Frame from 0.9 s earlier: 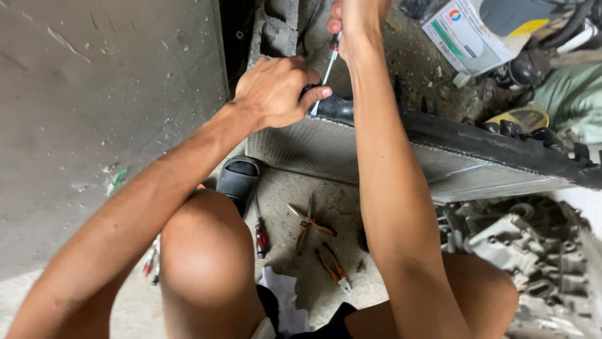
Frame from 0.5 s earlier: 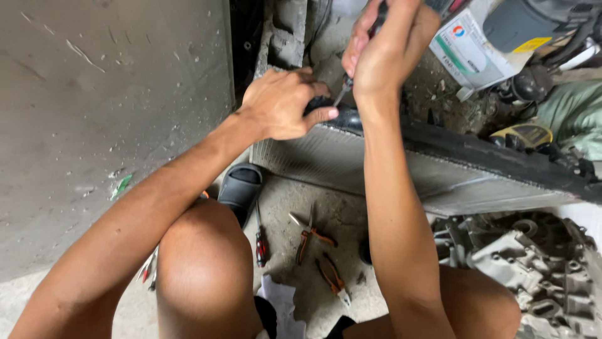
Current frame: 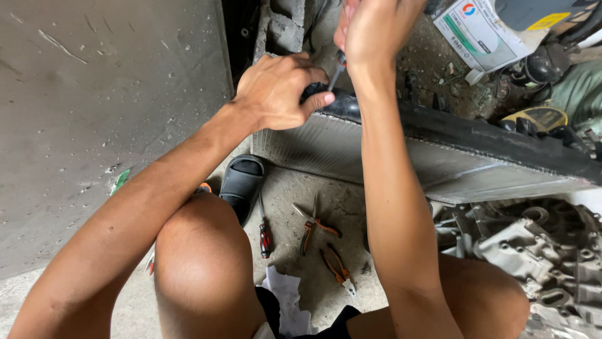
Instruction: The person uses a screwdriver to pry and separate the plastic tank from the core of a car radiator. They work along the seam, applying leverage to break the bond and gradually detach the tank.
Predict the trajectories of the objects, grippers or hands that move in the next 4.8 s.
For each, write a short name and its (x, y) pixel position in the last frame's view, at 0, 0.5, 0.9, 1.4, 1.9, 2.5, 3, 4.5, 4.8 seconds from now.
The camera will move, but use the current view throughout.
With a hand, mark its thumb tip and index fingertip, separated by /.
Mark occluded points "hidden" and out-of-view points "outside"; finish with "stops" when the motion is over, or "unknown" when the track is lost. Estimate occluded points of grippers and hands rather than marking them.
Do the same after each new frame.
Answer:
car radiator with black plastic tank: (428, 156) (414, 149) (447, 156) (443, 167) (435, 162) (427, 160) (402, 158) (424, 156) (484, 175)
flathead screwdriver with black and red handle: (342, 57) (388, 49) (398, 205) (416, 229) (423, 226) (398, 251) hidden (420, 229) (436, 191)
left hand: (332, 100)/(321, 86) (333, 91)/(321, 86) (301, 119)/(312, 84) (288, 141)/(292, 102) (287, 142)/(298, 102) (285, 147)/(292, 110) (276, 158)/(293, 122) (282, 145)/(296, 110) (291, 142)/(297, 101)
right hand: outside/(362, 8) outside/(385, 11) (346, 204)/(369, 210) (355, 240)/(380, 238) (363, 234)/(380, 225) (386, 252)/(394, 244) (370, 237)/(375, 239) (400, 230)/(405, 228) (438, 168)/(423, 199)

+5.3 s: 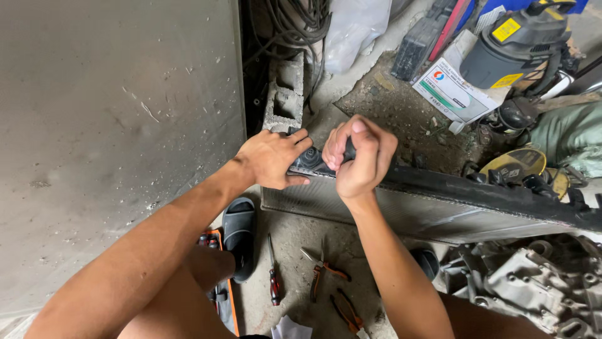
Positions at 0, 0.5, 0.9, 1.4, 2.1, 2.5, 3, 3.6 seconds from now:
car radiator with black plastic tank: (428, 198) (433, 197) (423, 196) (422, 182) (417, 188) (419, 188) (428, 193) (426, 193)
flathead screwdriver with black and red handle: (346, 153) (318, 193) (331, 123) (325, 129) (316, 137) (329, 136) (341, 132) (329, 147)
left hand: (305, 185)/(303, 145) (295, 173)/(296, 148) (311, 172)/(297, 142) (305, 175)/(294, 137) (292, 137)/(275, 135) (294, 139)/(277, 139) (297, 144)/(281, 145) (297, 143)/(280, 144)
right hand: (361, 125)/(344, 152) (308, 167)/(303, 180) (351, 81)/(331, 112) (340, 58)/(324, 87) (330, 89)/(319, 121) (350, 81)/(335, 115) (371, 66)/(355, 100) (351, 92)/(338, 122)

